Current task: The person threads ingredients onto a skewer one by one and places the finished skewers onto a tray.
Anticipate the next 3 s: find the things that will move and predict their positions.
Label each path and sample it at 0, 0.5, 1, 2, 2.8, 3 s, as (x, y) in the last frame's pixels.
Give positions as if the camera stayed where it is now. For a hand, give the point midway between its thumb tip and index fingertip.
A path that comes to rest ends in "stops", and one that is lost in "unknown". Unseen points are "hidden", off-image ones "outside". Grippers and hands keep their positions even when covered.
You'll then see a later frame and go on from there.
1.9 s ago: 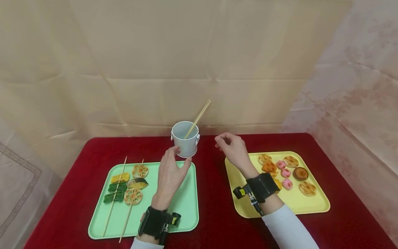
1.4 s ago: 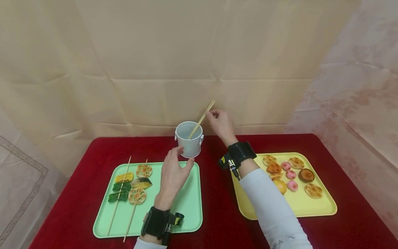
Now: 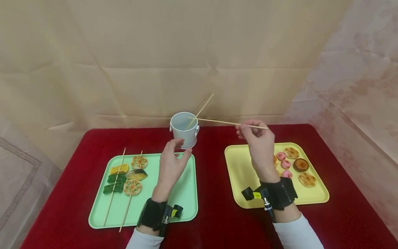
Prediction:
bamboo skewer: (231, 123) (203, 144) (198, 145) (187, 132) (198, 150) (196, 149)
left hand: (188, 145) (199, 145) (210, 153) (200, 148) (186, 160) (183, 160)
right hand: (242, 124) (220, 151) (219, 154) (209, 164) (226, 151) (247, 145)

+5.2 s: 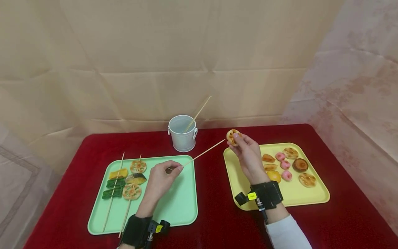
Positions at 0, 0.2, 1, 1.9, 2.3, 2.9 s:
round lotus root slice: (233, 137) (231, 138) (226, 137) (201, 157) (197, 161) (194, 160)
left hand: (183, 167) (183, 167) (189, 172) (197, 173) (196, 171) (194, 170)
right hand: (235, 134) (234, 134) (229, 134) (205, 152) (201, 155) (239, 138)

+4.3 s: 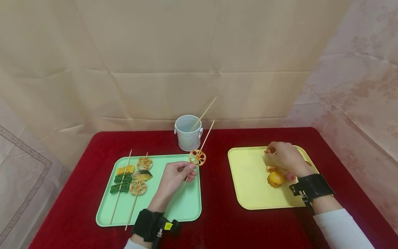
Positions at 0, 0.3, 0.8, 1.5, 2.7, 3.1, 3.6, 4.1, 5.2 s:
bamboo skewer: (199, 155) (199, 155) (201, 158) (203, 163) (204, 162) (203, 160) (202, 160) (205, 161) (202, 157)
round lotus root slice: (198, 158) (198, 158) (199, 161) (201, 165) (202, 164) (201, 162) (201, 162) (203, 165) (200, 161)
dark orange lotus root chunk: (268, 151) (255, 143) (231, 138) (229, 135) (219, 139) (210, 147) (207, 152) (212, 152) (206, 150)
left hand: (196, 167) (197, 167) (198, 169) (198, 174) (199, 173) (199, 170) (199, 171) (201, 174) (197, 170)
right hand: (266, 154) (254, 146) (231, 137) (232, 132) (223, 137) (213, 144) (209, 146) (213, 144) (219, 141)

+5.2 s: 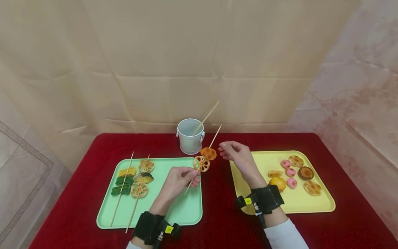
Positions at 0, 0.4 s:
right hand: (221, 145) (254, 144)

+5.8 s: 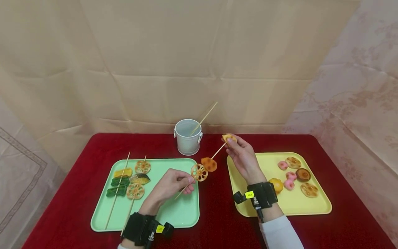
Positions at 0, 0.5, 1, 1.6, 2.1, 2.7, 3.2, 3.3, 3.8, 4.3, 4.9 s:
bamboo skewer: (203, 169) (201, 164) (202, 163) (201, 161) (200, 160) (200, 158) stops
round lotus root slice: (200, 172) (198, 168) (199, 167) (196, 166) stops
dark orange lotus root chunk: (209, 165) (207, 158) (207, 158) (205, 157) (205, 155) (205, 152) stops
pale lotus root chunk: (228, 138) (214, 146) (213, 147) (212, 147) (210, 145) (211, 144) (212, 144) (211, 145) (210, 145) stops
left hand: (195, 182) (196, 177) (197, 177) (194, 174) stops
right hand: (228, 136) (213, 144) (211, 146) (209, 146) (215, 142) (202, 157) (202, 157) (202, 158) (201, 159) (222, 149) (261, 164)

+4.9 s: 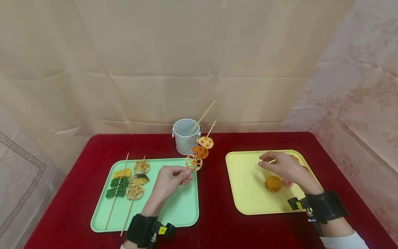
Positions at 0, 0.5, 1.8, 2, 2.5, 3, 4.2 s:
bamboo skewer: (198, 156) (196, 156) (196, 155) (197, 156) (198, 157) (200, 160) (204, 165)
round lotus root slice: (193, 163) (193, 162) (192, 162) (193, 163) (194, 163) (195, 167) (197, 173)
dark orange lotus root chunk: (201, 152) (199, 151) (199, 151) (200, 151) (201, 154) (203, 158) (206, 164)
pale lotus root chunk: (206, 142) (204, 141) (204, 141) (205, 142) (206, 144) (209, 149) (214, 157)
yellow corn cob piece: (274, 184) (272, 184) (242, 149) (236, 144) (228, 140) (229, 139) (233, 135)
left hand: (192, 172) (192, 171) (191, 171) (191, 171) (191, 174) (191, 176) (193, 182)
right hand: (259, 163) (266, 181) (242, 144) (238, 138) (231, 134) (233, 132) (235, 130)

